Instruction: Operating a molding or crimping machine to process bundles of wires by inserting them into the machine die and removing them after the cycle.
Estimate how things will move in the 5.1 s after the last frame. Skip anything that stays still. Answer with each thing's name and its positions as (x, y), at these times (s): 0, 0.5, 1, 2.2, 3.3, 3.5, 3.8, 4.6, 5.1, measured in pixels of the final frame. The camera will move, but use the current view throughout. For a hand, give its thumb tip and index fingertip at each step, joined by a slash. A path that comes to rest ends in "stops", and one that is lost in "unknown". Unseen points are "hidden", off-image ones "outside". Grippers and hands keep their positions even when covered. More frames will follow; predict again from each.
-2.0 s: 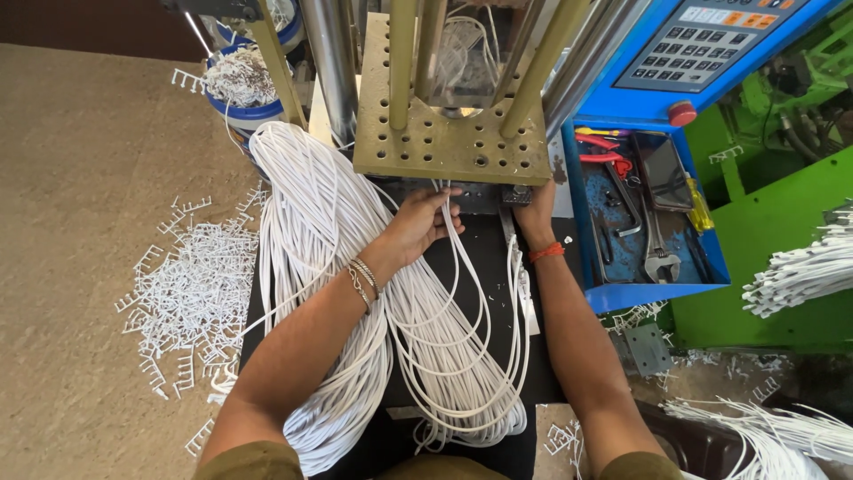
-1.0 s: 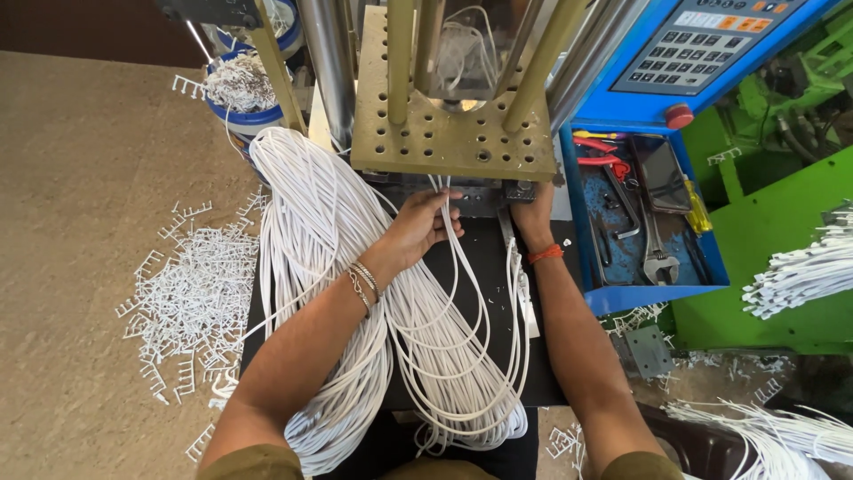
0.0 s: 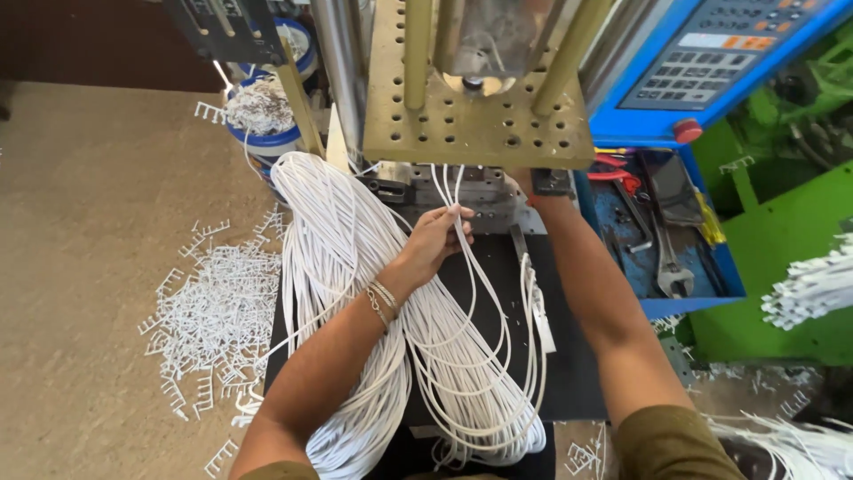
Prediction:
metal fixture bar: hidden (499, 241) (558, 243) (551, 270) hidden hidden hidden (538, 247) (541, 269)
metal fixture bar: (533, 289) (533, 289) (533, 289) (526, 242) hidden hidden hidden hidden hidden
small bunch of white cables: (472, 267) (389, 333) (304, 478) (286, 397) hidden hidden hidden hidden hidden
small bunch of white cables: (534, 360) (534, 360) (534, 360) (503, 327) (474, 256) (469, 250) (471, 242) (461, 265) (484, 293)
white plastic comb-shaped runner: hidden (506, 246) (559, 245) (544, 269) (544, 269) (544, 269) (544, 269) (543, 268) (528, 269)
left hand: (456, 208)/(471, 218) (372, 358)/(370, 385) (292, 463)/(310, 442) (507, 347)/(510, 378) (440, 169)/(421, 174) (428, 166)/(420, 155) (431, 167)/(423, 168) (452, 176)/(443, 153) (516, 252)/(503, 245)
right hand: (488, 159)/(494, 160) (548, 272)/(546, 265) (586, 281)/(589, 284) (563, 261)/(567, 258) (463, 143)/(467, 127) (463, 150)/(465, 129) (450, 135)/(451, 117) (558, 269)/(563, 251) (549, 311)/(558, 291)

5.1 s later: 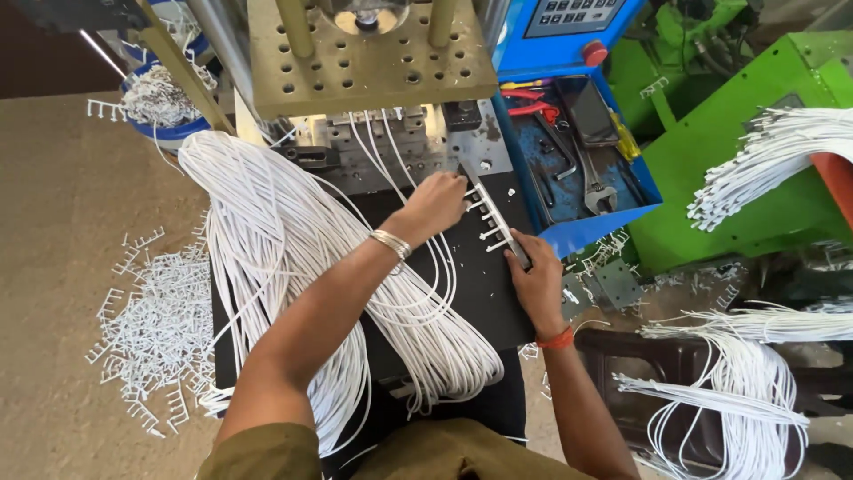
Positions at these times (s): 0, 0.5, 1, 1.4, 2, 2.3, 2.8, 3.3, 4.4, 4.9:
metal fixture bar: (493, 212) (505, 228) (491, 209) (488, 221) (482, 222) stops
white plastic comb-shaped runner: (488, 219) (491, 224) (707, 269) hidden hidden hidden hidden hidden hidden hidden
small bunch of white cables: hidden hidden hidden hidden hidden hidden (390, 355) (449, 359) (435, 355) (418, 341)
left hand: (469, 201)/(456, 197) (477, 191)/(469, 196) (654, 253)/(651, 230) (434, 369)/(411, 388) (423, 378)/(422, 376) (420, 373)/(416, 376) (411, 384)/(397, 395) (416, 355)/(437, 368) (409, 351)/(389, 349) (404, 332)/(415, 344)
right hand: (508, 252)/(514, 231) (509, 248)/(515, 230) (508, 253)/(511, 233) (509, 250)/(507, 241) (502, 249)/(500, 239) (501, 249)/(501, 241) (502, 253)/(504, 241) (505, 402)/(505, 409) (473, 383)/(479, 376) (456, 368)/(440, 378)

